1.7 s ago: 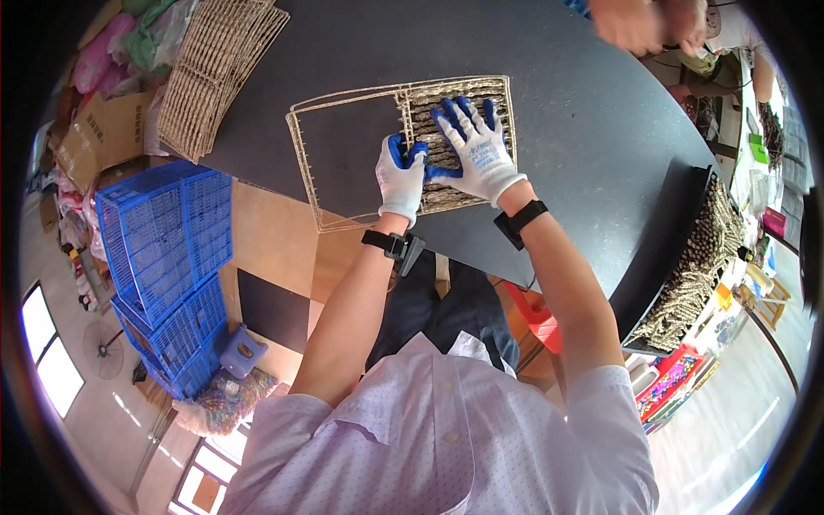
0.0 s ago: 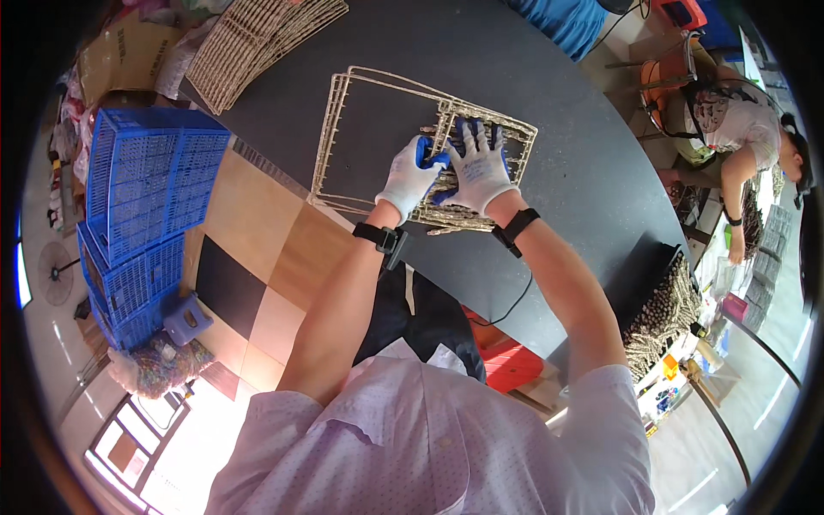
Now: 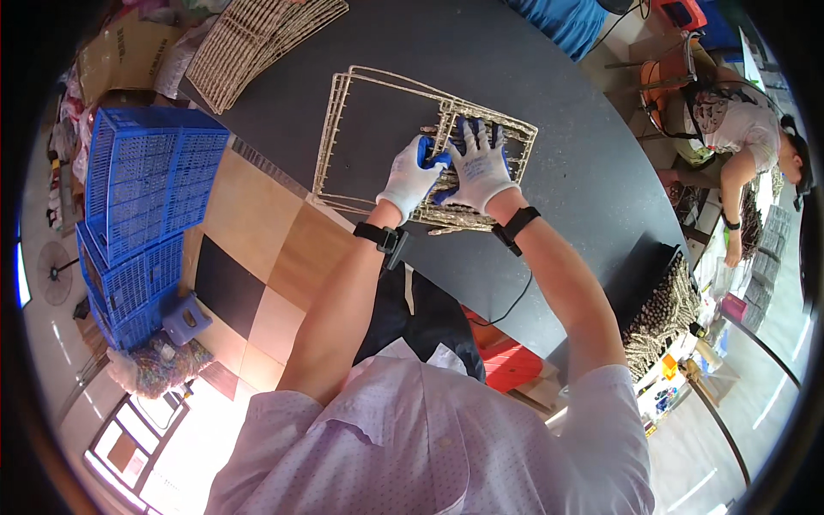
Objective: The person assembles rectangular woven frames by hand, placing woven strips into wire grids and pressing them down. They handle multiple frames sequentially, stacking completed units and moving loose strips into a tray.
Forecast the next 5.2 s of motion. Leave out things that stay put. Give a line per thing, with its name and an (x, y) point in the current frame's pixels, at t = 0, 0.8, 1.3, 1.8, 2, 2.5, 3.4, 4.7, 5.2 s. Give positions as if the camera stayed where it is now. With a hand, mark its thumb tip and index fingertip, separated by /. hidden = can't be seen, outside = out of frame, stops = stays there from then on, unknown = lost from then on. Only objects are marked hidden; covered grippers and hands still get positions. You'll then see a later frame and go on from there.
rectangular wire frame: (427, 152) (432, 160) (442, 172) (514, 200) (562, 229) (546, 218) (560, 254) (557, 275) (588, 276)
bunch of woven strips: (476, 174) (481, 184) (486, 199) (525, 226) (522, 219) (551, 210) (571, 229) (603, 251) (603, 251)
left hand: (440, 162)/(434, 145) (445, 171)/(435, 152) (459, 184)/(449, 166) (544, 233)/(536, 204) (580, 269)/(581, 249) (559, 259)/(558, 235) (561, 278)/(566, 262) (547, 290)/(558, 277) (583, 308)/(597, 285)
right hand: (443, 196)/(448, 137) (459, 217)/(451, 152) (467, 224)/(462, 178) (521, 237)/(535, 208) (527, 234)/(538, 209) (532, 215)/(555, 182) (556, 227)/(562, 199) (540, 286)/(540, 279) (520, 294)/(512, 282)

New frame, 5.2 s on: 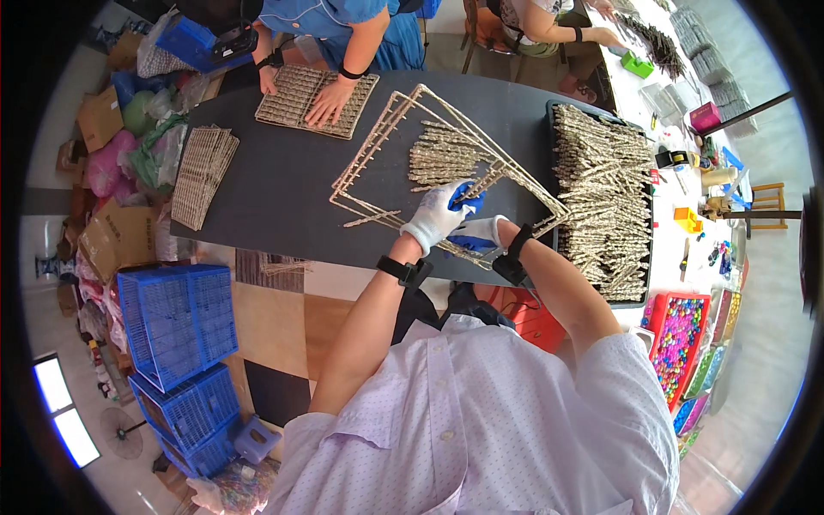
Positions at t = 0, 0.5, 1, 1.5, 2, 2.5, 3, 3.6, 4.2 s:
rectangular wire frame: (451, 180) (425, 171) (410, 175) (416, 169) (414, 159) (419, 145) (415, 148) (397, 169) (401, 183)
left hand: (473, 207)/(470, 181) (436, 183)/(438, 172) (423, 186)/(423, 173) (430, 186)/(435, 172) (441, 179)/(441, 165) (452, 166)/(449, 149) (439, 164)/(441, 149) (410, 166)/(408, 159) (403, 187)/(399, 177)
right hand: (452, 247)/(443, 244) (438, 226)/(442, 223) (427, 227)/(418, 220) (426, 224)/(419, 221) (426, 237)/(412, 223) (425, 224)/(419, 212) (423, 216)/(419, 219) (423, 222)/(420, 204) (427, 199)/(430, 187)

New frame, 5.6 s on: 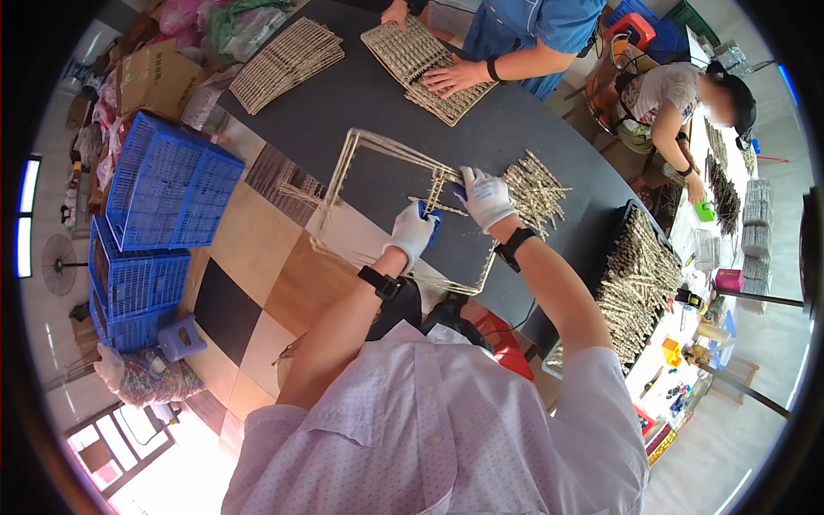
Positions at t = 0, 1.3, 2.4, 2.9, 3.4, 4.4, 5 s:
rectangular wire frame: (415, 212) (407, 201) (327, 233) (333, 228) (309, 240) (253, 277) (295, 209)
left hand: (430, 217)/(426, 211) (411, 214)/(412, 206) (331, 234)/(335, 229) (339, 229)/(343, 223) (318, 240)/(321, 234) (261, 263)/(255, 264) (303, 208)/(297, 206)
right hand: (456, 197)/(465, 169) (526, 148)/(519, 143) (557, 198)/(556, 188) (551, 199)/(556, 193) (478, 206)/(485, 193) (399, 203)/(400, 186) (389, 177)/(393, 163)

